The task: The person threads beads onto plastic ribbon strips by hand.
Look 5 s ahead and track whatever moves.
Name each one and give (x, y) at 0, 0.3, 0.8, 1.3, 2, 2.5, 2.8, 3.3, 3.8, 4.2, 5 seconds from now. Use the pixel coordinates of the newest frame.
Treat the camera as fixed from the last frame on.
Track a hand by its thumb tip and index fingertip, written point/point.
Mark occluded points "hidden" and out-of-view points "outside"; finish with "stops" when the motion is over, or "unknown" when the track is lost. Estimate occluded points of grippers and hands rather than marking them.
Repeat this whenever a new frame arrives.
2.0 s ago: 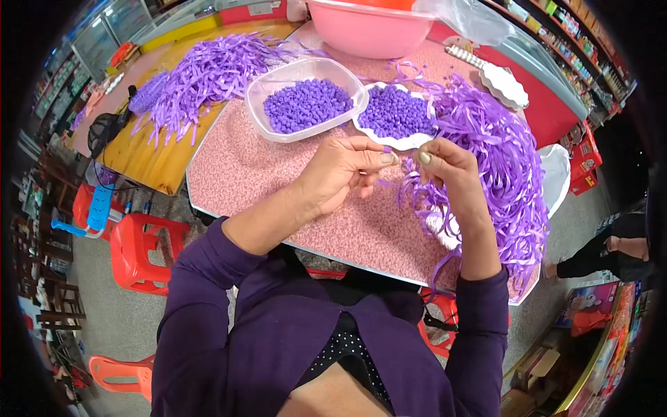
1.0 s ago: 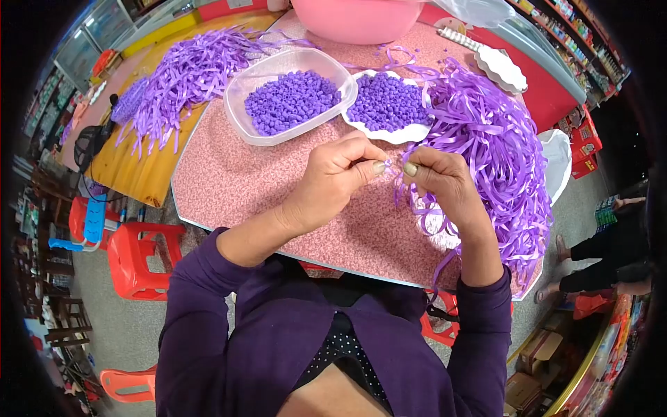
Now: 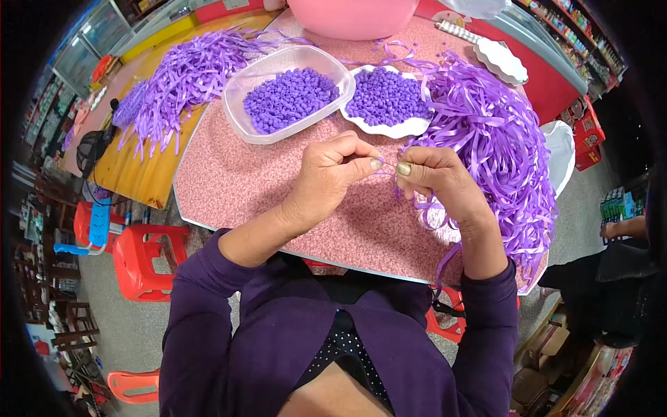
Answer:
purple ribbon strip: (390, 169) (391, 171) (392, 175) (382, 181) (375, 188) (385, 178) (391, 174) (373, 192) (368, 199) (372, 186) (376, 169)
thin metal threading needle: (391, 165) (393, 169) (393, 172) (395, 170) (384, 172) hidden hidden hidden (395, 185) (400, 185) hidden
left hand: (376, 163)/(378, 161) (378, 172)/(380, 168) (378, 175)/(378, 173) (375, 169)/(376, 166) (366, 176)/(365, 173) (386, 201)/(394, 152) (389, 181)/(388, 158) (386, 173)/(383, 180) (383, 178)/(378, 197) (380, 175)/(376, 193) (341, 172)/(340, 181)
right hand: (399, 167)/(402, 183) (402, 169)/(410, 192) (401, 170)/(408, 191) (405, 179)/(412, 182) (409, 178)/(396, 166) (412, 181)/(395, 167) (410, 182)/(404, 170) (412, 179)/(404, 175) (421, 184)/(411, 178) (423, 186)/(414, 179) (486, 165)/(479, 159)

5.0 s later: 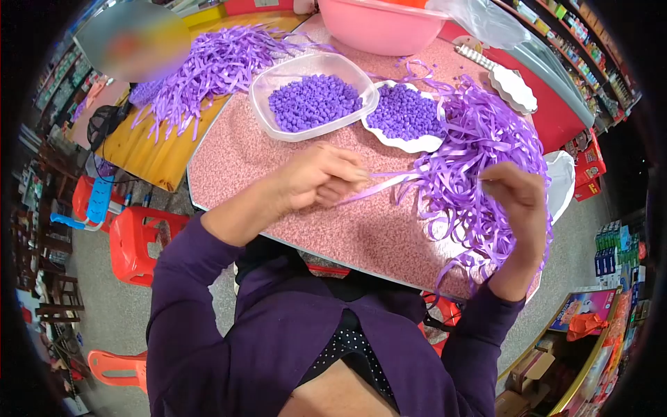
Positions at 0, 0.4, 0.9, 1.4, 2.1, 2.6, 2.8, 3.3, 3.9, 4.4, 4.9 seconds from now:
purple ribbon strip: (394, 177) (444, 198) (349, 51) (235, 7) hidden hidden hidden hidden hidden hidden hidden
left hand: (362, 177)/(360, 184) (373, 211)/(378, 213) outside outside (381, 124)/(391, 124) (402, 129)/(397, 125) (403, 127)/(400, 125) (411, 130)/(407, 130) (411, 129)/(408, 126) (412, 129)/(408, 126) (407, 127)/(413, 124)
right hand: (492, 184)/(487, 178) (584, 167)/(581, 155) (403, 161)/(390, 142) (495, 166)/(490, 185) (490, 148)/(491, 138) (466, 151)/(465, 153) (469, 150)/(469, 152) (469, 151)/(468, 153) (469, 152)/(468, 153) (470, 152)/(469, 154) (451, 160)/(450, 160)

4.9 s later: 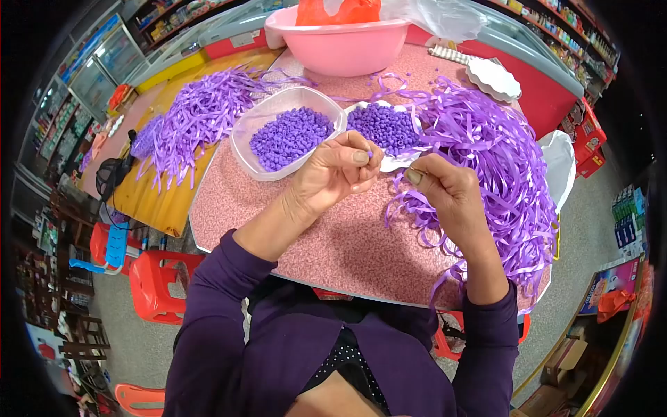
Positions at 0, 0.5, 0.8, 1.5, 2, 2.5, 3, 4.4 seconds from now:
thin metal threading needle: (402, 170) (393, 167) (387, 167) (384, 173) (382, 178) hidden hidden hidden
small purple bead: (370, 154) (362, 152) (366, 153) (371, 167) (371, 172) hidden hidden hidden
left hand: (359, 153)/(365, 149) (353, 153)/(357, 143) (356, 153)/(370, 145) (367, 172)/(368, 159) (367, 177)/(364, 168) (377, 189)/(379, 180) (274, 182)/(270, 171) (287, 149)/(286, 147)
right hand: (416, 175)/(416, 175) (401, 178)/(400, 178) (400, 176)/(396, 167) (397, 186)/(390, 174) (391, 186)/(385, 176) (386, 188)/(382, 177) (393, 180)/(389, 185) (386, 194)/(388, 196)

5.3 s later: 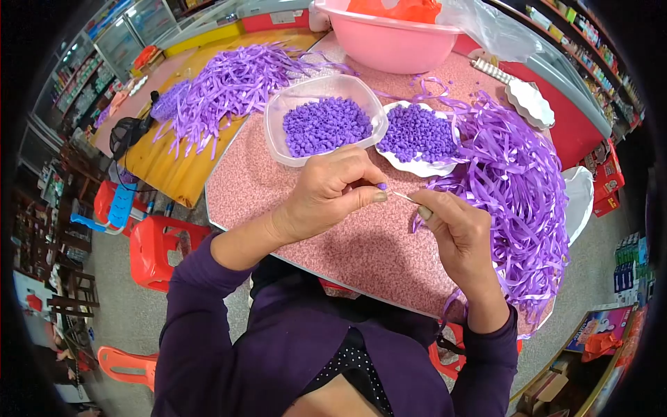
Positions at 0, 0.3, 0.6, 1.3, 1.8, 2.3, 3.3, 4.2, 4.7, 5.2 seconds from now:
purple ribbon strip: hidden hidden hidden hidden hidden hidden (430, 206) (402, 199) (398, 180) (390, 175)
thin metal threading needle: (403, 196) (400, 196) (401, 196) (410, 204) (439, 183) (440, 177) hidden hidden hidden hidden
purple bead: (382, 187) (382, 193) (382, 194) (410, 206) (435, 183) (434, 172) hidden hidden hidden hidden
left hand: (380, 196)/(377, 182) (379, 201)/(378, 190) (378, 202)/(375, 192) (404, 224)/(404, 218) (422, 177)/(426, 166) (422, 173)/(427, 162) (412, 216)/(419, 214) (401, 176)/(409, 176) (403, 162)/(404, 166) (374, 140)/(382, 143)
right hand: (426, 209)/(421, 198) (427, 210)/(419, 198) (427, 210)/(419, 197) (414, 210)/(409, 188) (450, 189)/(434, 174) (457, 184)/(439, 169) (466, 172)/(452, 179) (459, 176)/(452, 183) (438, 176)/(431, 164) (457, 169)/(444, 169)

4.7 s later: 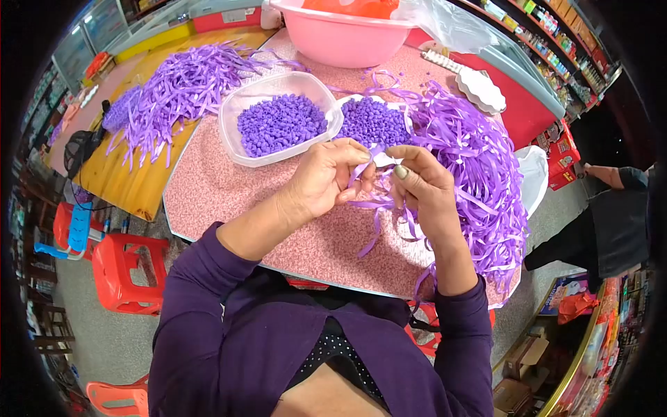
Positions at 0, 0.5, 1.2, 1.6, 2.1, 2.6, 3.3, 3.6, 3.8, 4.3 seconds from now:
purple ribbon strip: (360, 172) (351, 167) (398, 158) (406, 169) (359, 182) (360, 186) (374, 187) stops
left hand: (363, 154)/(365, 157) (334, 134)/(342, 137) (359, 155)/(364, 154) (375, 182)/(380, 181) (351, 168)/(361, 152) (358, 173)/(364, 157) (368, 163)/(370, 163) (368, 167)/(371, 166) (369, 169)/(372, 167) (372, 175)/(376, 172)
right hand: (398, 165)/(390, 154) (416, 157)/(403, 158) (453, 152)/(442, 152) (454, 149)/(441, 150) (430, 172)/(426, 141) (377, 166)/(374, 172) (404, 176)/(404, 174) (403, 178)/(403, 174) (404, 177)/(404, 172) (403, 183)/(404, 178)

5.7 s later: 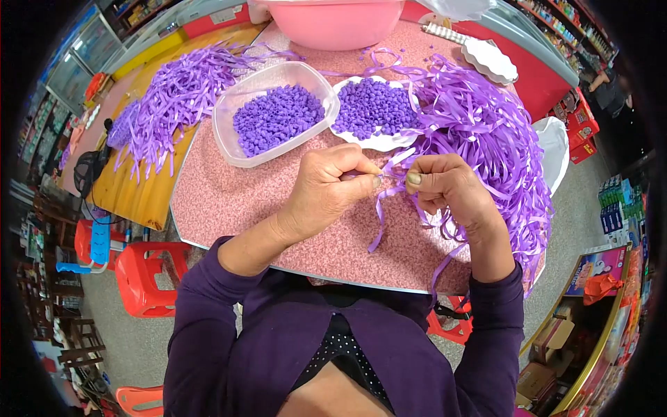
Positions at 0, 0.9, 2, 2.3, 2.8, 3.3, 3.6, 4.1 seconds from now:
purple ribbon strip: (390, 188) (372, 181) (373, 188) (375, 187) (392, 190) (388, 182) (374, 26) (238, 35)
left hand: (375, 183)/(377, 179) (365, 167)/(366, 166) (363, 184)/(362, 185) (367, 194)/(372, 171) (386, 183)/(384, 191) (351, 189)/(354, 191) (296, 68)/(316, 77) (181, 18)/(183, 24)
right hand: (408, 177)/(415, 188) (407, 182)/(404, 166) (401, 192)/(398, 186) (410, 187)/(402, 183) (419, 188)/(409, 185) (480, 171)/(466, 157) (550, 173)/(539, 160) (469, 137)/(465, 153)

